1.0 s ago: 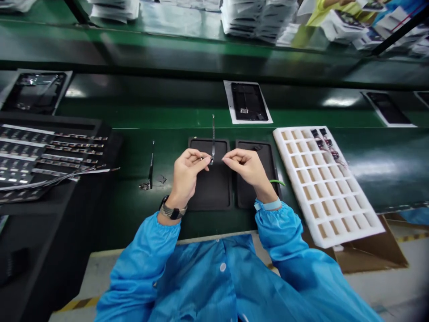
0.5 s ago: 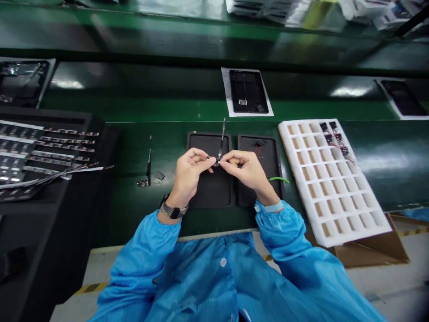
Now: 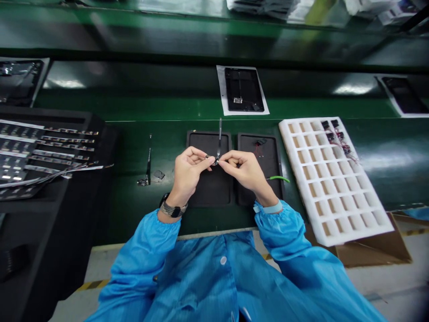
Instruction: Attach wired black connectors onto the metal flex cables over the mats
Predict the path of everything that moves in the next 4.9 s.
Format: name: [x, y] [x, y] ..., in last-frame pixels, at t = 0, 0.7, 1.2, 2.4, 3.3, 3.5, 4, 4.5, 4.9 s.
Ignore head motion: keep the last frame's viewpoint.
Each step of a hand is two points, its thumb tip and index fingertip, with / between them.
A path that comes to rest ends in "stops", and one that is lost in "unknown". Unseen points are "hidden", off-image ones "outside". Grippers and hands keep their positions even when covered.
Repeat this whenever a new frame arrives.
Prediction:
flex cable with small circuit board: [219, 148] [222, 152] [223, 154] [119, 194] [108, 184] [115, 177] [111, 169] [103, 174] [113, 191]
left hand: [216, 159]/[204, 158] [219, 162]/[206, 160] [221, 164]/[208, 161] [144, 186]/[139, 186] [142, 188]/[140, 176] [147, 182]/[149, 175] [154, 176]/[153, 176] [145, 178]/[148, 179] [136, 189]/[140, 191]
right hand: [219, 162]/[220, 166] [219, 165]/[219, 167] [220, 167]/[221, 169] [179, 187]/[174, 182] [163, 174]/[161, 170] [164, 173]/[159, 170] [159, 174]/[166, 172] [174, 178]/[179, 178] [165, 188]/[170, 191]

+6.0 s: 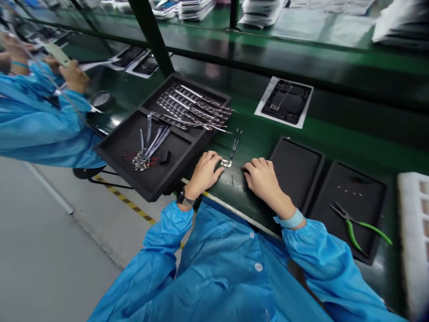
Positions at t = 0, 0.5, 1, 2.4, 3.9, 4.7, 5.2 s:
left hand: [222, 168]/[223, 162] [138, 169]/[137, 166] [139, 168]/[135, 170] [130, 159]/[132, 160] [147, 167]/[136, 162] [146, 167]/[136, 163] [139, 164]/[129, 162]
right hand: [245, 172]/[244, 170] [201, 168]/[199, 168] [157, 159]/[157, 156] [158, 161]/[161, 155] [156, 160]/[158, 161] [160, 165]/[162, 168] [160, 168]/[158, 169]

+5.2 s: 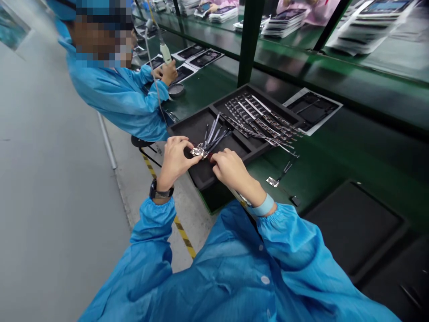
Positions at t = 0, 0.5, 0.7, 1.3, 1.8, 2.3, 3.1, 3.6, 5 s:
left hand: [199, 156]/[193, 151] [199, 160]/[201, 154] [202, 161]/[202, 155] [202, 158]/[202, 159] [204, 160]/[206, 159] [201, 158]/[202, 160] [201, 157]/[201, 154] [202, 167]/[204, 156] [200, 160]/[199, 149]

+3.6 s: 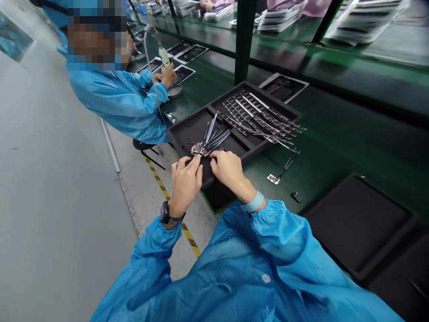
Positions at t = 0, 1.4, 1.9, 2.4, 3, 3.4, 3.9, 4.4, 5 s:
left hand: [201, 166]/[203, 156] [200, 160]/[198, 149] [201, 158]/[201, 152] [200, 161]/[196, 149] [200, 160]/[195, 147] [199, 152]/[197, 145] [203, 159]/[206, 159] [204, 155]/[203, 156] [201, 153]/[198, 154]

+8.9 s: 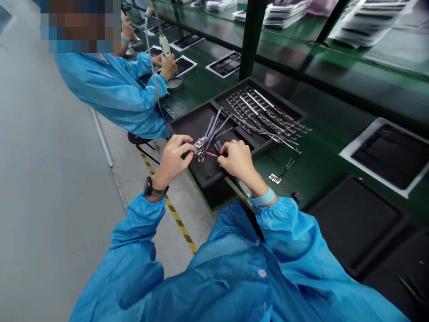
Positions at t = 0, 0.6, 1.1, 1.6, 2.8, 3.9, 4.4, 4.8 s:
thin silver flex cable: hidden hidden [188, 161] hidden [236, 135] [278, 139] stops
flex cable with small circuit board: hidden hidden hidden [260, 177] [260, 177] [218, 162] [212, 158] [210, 158]
left hand: [192, 150]/[194, 153] [193, 145]/[194, 145] [180, 163]/[177, 162] unknown
right hand: [223, 157]/[221, 156] [221, 157]/[216, 153] [207, 178]/[206, 179] [312, 184]/[304, 179] [318, 196]/[314, 195] [219, 152]/[220, 143] [222, 154]/[222, 144] [225, 149]/[224, 148]

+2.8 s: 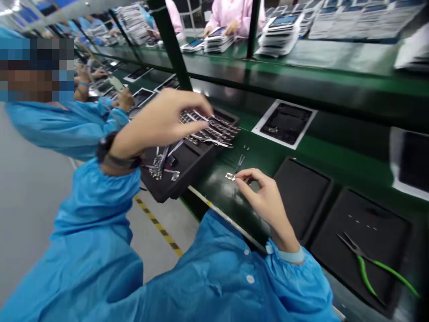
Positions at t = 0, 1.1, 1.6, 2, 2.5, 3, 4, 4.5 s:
bunch of flex cables with wired connectors: [160, 164] [160, 164] [160, 164] [159, 154] [157, 154] [158, 156] stops
thin silver flex cable: [178, 146] [214, 141] stops
flex cable with small circuit board: [174, 176] [171, 173] [167, 170] [164, 171] [162, 172] [157, 174] [152, 177] [121, 175]
left hand: [213, 128]/[212, 122] [169, 172]/[163, 172] [168, 174]/[164, 174] [162, 175]/[160, 174] [160, 176]/[162, 176] [154, 176]/[159, 177] [147, 179]/[152, 180] [105, 171]/[114, 174]
right hand: [238, 180]/[237, 181] [174, 164]/[173, 155] [177, 164]/[174, 156] [177, 160]/[175, 159] [174, 159]/[172, 160] [173, 160]/[169, 157] [171, 163]/[172, 164] [170, 163]/[171, 163]

